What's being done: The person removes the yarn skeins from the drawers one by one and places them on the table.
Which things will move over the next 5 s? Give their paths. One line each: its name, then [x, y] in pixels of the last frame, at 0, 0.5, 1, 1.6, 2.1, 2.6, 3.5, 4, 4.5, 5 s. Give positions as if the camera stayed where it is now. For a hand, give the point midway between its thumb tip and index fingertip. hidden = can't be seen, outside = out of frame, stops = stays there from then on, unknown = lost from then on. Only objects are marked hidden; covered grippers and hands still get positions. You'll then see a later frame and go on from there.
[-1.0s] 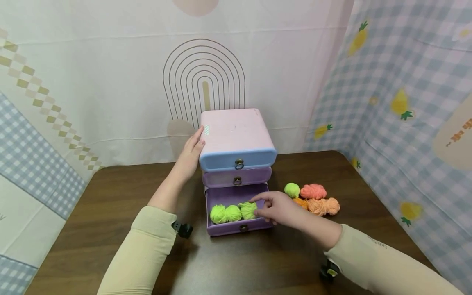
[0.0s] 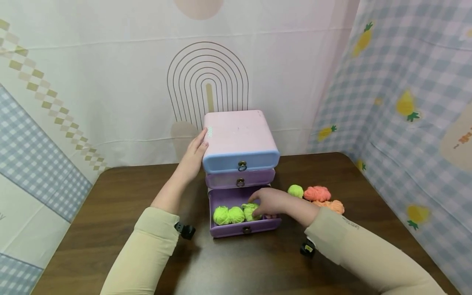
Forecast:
small light green yarn skein: [251, 212] [252, 212] [251, 210] [257, 199] [273, 199] [303, 215] [314, 229] [310, 229] stops
right hand: [251, 209] [252, 212] [251, 208] [256, 200] [272, 199] [299, 213] [311, 228] [314, 223] [315, 219] [303, 210]

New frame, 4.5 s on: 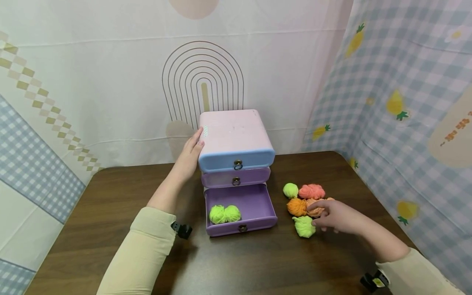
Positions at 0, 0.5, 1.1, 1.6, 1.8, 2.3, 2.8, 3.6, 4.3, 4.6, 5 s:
large neon green yarn skein: [225, 214] [225, 214] [225, 214] [225, 214] [225, 214] [225, 214] [225, 214] [228, 207] [252, 197] [277, 200] [310, 209]
right hand: [309, 217] [297, 208] [251, 202] [232, 205] [230, 206] [231, 212] [232, 214] [235, 207] [260, 198] [284, 201] [317, 208]

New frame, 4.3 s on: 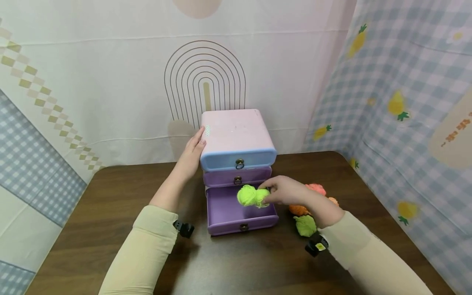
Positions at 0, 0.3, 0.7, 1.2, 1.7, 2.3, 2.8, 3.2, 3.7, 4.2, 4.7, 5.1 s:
large neon green yarn skein: [254, 196] [278, 200] [311, 208] [332, 218] [331, 223] stops
right hand: [261, 198] [285, 200] [318, 208] [337, 217] [336, 222] [338, 215] [320, 217] [297, 221] [269, 230] [256, 236] [253, 237] [251, 235]

